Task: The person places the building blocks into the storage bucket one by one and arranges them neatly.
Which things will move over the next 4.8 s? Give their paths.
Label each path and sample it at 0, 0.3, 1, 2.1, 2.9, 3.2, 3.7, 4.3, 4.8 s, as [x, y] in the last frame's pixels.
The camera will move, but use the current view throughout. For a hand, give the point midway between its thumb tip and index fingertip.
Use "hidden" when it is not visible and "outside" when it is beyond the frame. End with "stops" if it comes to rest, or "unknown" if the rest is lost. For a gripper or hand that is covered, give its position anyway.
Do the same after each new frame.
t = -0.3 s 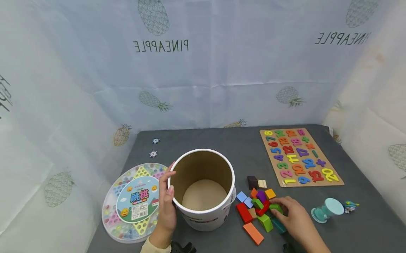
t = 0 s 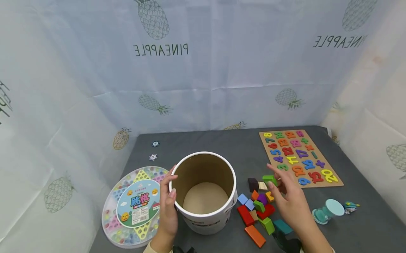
green arch block: [270, 180] [221, 172] [210, 211] stops
teal block: [282, 226] [282, 226] [282, 226] [232, 174] [196, 205] stops
dark brown block: [253, 184] [253, 184] [253, 184] [253, 184] [253, 184] [254, 183] [246, 185] [211, 170] [213, 192]
right hand: [266, 181] [228, 176] [257, 188] [234, 176] [250, 173] [250, 186] [245, 187] [214, 173] [242, 170]

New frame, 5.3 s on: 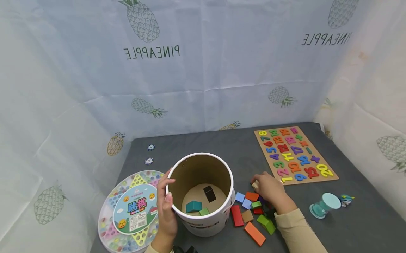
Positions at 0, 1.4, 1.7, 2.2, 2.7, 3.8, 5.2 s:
yellow cube block: [268, 194] [268, 194] [270, 201] [230, 171] [206, 187] stops
purple block: [260, 199] [260, 199] [260, 199] hidden hidden [265, 193] [193, 212]
right hand: [254, 189] [271, 200] [272, 206] [234, 175] [239, 176] [263, 198] [230, 201]

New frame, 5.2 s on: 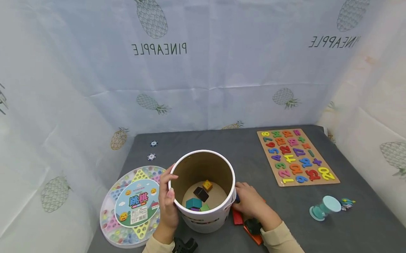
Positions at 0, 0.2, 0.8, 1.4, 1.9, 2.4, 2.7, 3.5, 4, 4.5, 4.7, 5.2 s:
light blue cube block: [237, 198] [238, 197] [243, 173] [211, 194] stops
red rectangular block: [237, 216] [237, 216] [237, 216] [237, 216] [234, 213] [246, 180] [229, 169] [213, 203] stops
short orange block: [256, 196] [256, 196] [256, 196] [256, 196] [256, 196] [256, 196] [256, 196] [256, 196] [260, 200] [226, 171] [209, 176] [185, 206]
small green block: [259, 205] [259, 205] [259, 205] [259, 205] [259, 205] [259, 205] [259, 205] [259, 205] [259, 205] [259, 205] [259, 205] [261, 194]
right hand: [230, 199] [232, 201] [241, 178] [231, 172] [231, 215] [243, 185] [230, 171] [256, 197] [256, 199] [231, 172] [214, 177] [260, 195]

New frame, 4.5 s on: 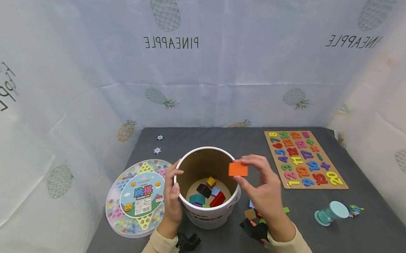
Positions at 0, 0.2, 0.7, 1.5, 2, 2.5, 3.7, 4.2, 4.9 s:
short orange block: [238, 169] [219, 174] [193, 203] stops
small green block: [285, 210] [285, 210] [278, 200] [270, 187] [208, 196] stops
light blue cube block: [252, 203] [252, 203] [252, 203] [252, 203] [253, 203] [254, 204] [219, 183] [214, 191] [214, 191]
red arch block: [266, 214] [266, 214] [266, 214] [266, 214] [266, 214] [266, 214] [266, 214] [266, 214] [267, 197]
right hand: [239, 170] [221, 174] [265, 195] [268, 192] [225, 176] [259, 205] [223, 183] [270, 203] [268, 200]

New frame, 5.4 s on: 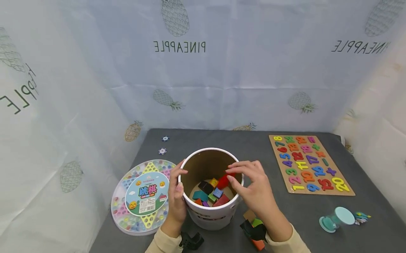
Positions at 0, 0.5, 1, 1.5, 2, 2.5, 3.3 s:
red arch block: [224, 181] [228, 198] stops
green triangular block: [257, 223] [257, 223] [261, 223] [235, 170] [208, 199] stops
long orange block: [258, 244] [258, 244] [258, 244] [258, 244] [258, 244] [252, 231] [220, 171]
right hand: [229, 178] [256, 217] [260, 228] [242, 174] [247, 187] [251, 242] [226, 180]

